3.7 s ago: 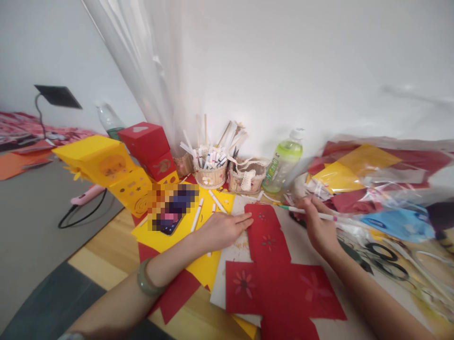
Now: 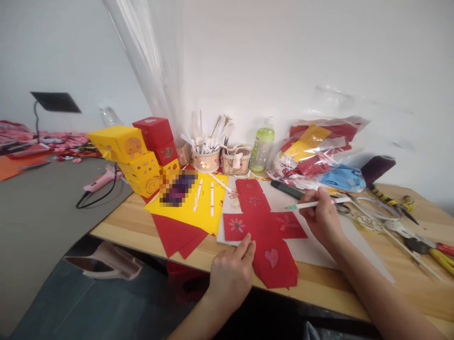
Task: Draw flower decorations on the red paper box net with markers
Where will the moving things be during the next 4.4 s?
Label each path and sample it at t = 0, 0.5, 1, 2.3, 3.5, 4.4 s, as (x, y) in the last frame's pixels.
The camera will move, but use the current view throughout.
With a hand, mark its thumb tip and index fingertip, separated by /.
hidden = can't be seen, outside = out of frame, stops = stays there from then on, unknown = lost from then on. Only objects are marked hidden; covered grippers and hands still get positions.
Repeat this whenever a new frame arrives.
white marker with green tip: (296, 209) (302, 204) (282, 216) stops

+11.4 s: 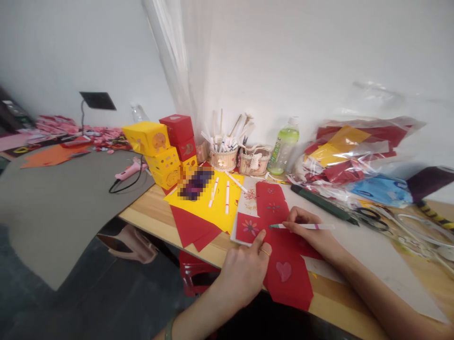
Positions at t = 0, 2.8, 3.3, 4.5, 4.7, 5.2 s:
left hand: (259, 255)/(263, 246) (174, 176)/(168, 166) (268, 249)/(272, 241) stops

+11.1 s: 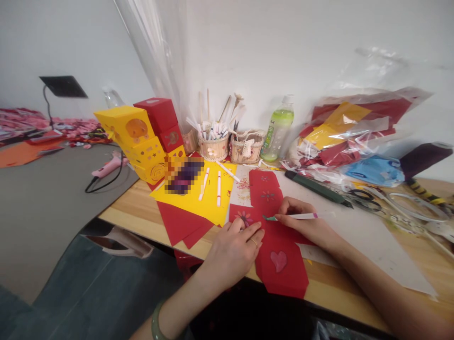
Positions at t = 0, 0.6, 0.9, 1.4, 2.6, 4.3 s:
white marker with green tip: (299, 216) (300, 217) (301, 217) (301, 217) (299, 215) (351, 205)
right hand: (275, 214)/(287, 220) (276, 214)/(288, 220) (275, 214)/(288, 220) (277, 213)/(289, 220) (275, 212)/(286, 219) (319, 193)/(326, 205)

